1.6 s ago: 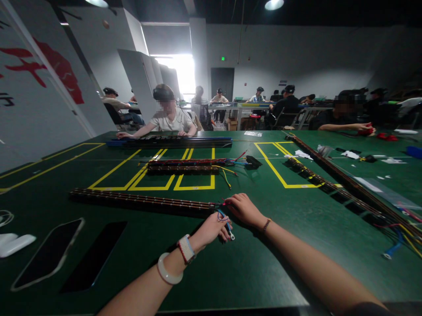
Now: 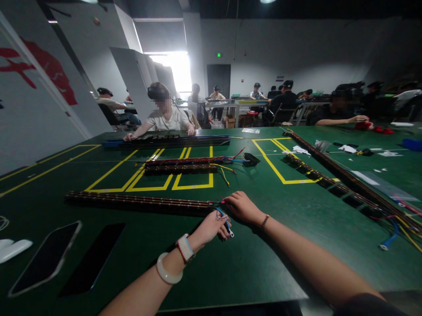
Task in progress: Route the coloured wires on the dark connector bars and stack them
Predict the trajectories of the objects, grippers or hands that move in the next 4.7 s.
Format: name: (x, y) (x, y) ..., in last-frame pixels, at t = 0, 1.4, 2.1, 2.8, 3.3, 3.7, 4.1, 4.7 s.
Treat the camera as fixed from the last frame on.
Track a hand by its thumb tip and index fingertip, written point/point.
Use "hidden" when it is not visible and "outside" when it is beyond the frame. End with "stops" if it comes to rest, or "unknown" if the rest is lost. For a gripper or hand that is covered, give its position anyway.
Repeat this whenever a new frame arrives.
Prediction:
left hand: (232, 215)/(229, 221) (231, 214)/(228, 221) (223, 214)/(223, 222) (221, 216)/(219, 223) (220, 214)/(218, 221) (218, 212)/(218, 220) (220, 213)/(219, 221) (230, 214)/(230, 224)
right hand: (228, 206)/(224, 203) (230, 196)/(223, 193) (231, 196)/(226, 194) (224, 214)/(224, 211) (226, 214)/(221, 209) (227, 210)/(220, 207) (227, 211)/(220, 203) (227, 209)/(229, 208)

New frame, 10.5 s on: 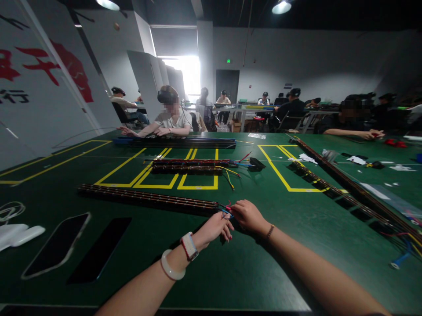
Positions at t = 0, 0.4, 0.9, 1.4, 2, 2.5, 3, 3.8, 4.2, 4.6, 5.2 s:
right hand: (232, 212)/(231, 214) (232, 212)/(231, 214) (232, 212)/(231, 214) (232, 213)/(231, 213) (232, 213)/(231, 214) (232, 204)/(232, 204) (230, 202)/(229, 201) (234, 203)/(231, 203) (235, 202)/(232, 202) (236, 201)/(234, 201) (231, 208)/(231, 207)

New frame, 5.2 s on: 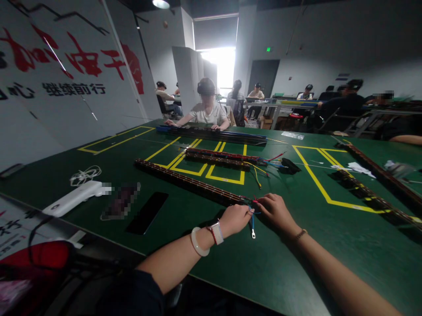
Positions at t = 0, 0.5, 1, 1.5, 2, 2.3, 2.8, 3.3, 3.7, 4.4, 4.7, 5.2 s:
left hand: (253, 210)/(250, 218) (252, 208)/(251, 216) (257, 209)/(259, 215) (258, 205)/(258, 216) (256, 205)/(256, 215) (259, 207)/(257, 216) (259, 207)/(255, 215) (260, 210)/(255, 219) (254, 210)/(248, 219) (261, 230)/(251, 236) (263, 236)/(252, 241) (264, 234)/(252, 239)
right hand: (257, 205)/(257, 204) (252, 216)/(252, 212) (254, 214)/(253, 211) (254, 219)/(252, 216) (255, 217)/(255, 215) (261, 203)/(260, 204) (259, 197)/(259, 196) (263, 196)/(261, 194) (263, 198)/(260, 197) (252, 209)/(249, 201) (242, 207)/(241, 201) (235, 205)/(242, 201)

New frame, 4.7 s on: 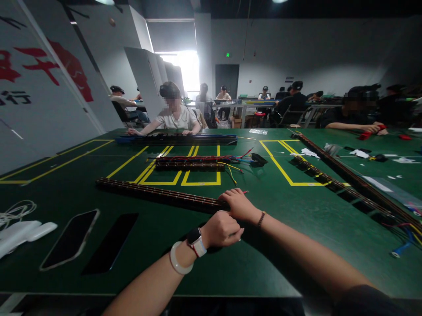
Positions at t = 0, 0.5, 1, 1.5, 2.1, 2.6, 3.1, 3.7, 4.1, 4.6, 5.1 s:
long dark connector bar with red and blue wires: (164, 196) (162, 196) (183, 178) (196, 173) stops
short dark connector bar with yellow and blue wires: (336, 184) (336, 184) (336, 184) (336, 184) (334, 183) (333, 180) (262, 169) (177, 192) (168, 197) (176, 198) (178, 198)
left hand: (242, 231)/(234, 239) (242, 229)/(233, 237) (241, 229)/(232, 236) (241, 229)/(233, 235) (241, 226)/(231, 233) (240, 225)/(231, 231) (241, 226)/(231, 232) (237, 224)/(230, 232) (236, 224)/(229, 233) (235, 212)/(229, 225) (236, 212)/(233, 218)
right hand: (220, 208)/(219, 203) (214, 208)/(220, 202) (237, 175)/(240, 171) (281, 168)/(282, 161) (338, 192)/(354, 197) (340, 187)/(363, 189) (285, 183)/(296, 178) (192, 199)/(203, 190) (196, 199)/(198, 191) (236, 209)/(236, 202) (233, 212)/(232, 210)

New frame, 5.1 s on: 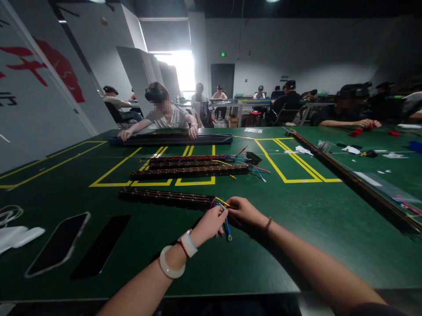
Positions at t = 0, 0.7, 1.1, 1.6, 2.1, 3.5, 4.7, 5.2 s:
left hand: (229, 210)/(227, 217) (227, 207)/(230, 211) (227, 208)/(230, 214) (226, 206)/(227, 211) (224, 206)/(227, 213) (224, 212)/(220, 218) (227, 212)/(233, 203) (224, 208)/(221, 218)
right hand: (227, 211)/(226, 209) (228, 202)/(227, 202) (228, 193)/(233, 193) (229, 209)/(227, 208) (229, 198)/(224, 197) (235, 199)/(232, 197) (235, 199)/(231, 197) (232, 202)/(231, 200)

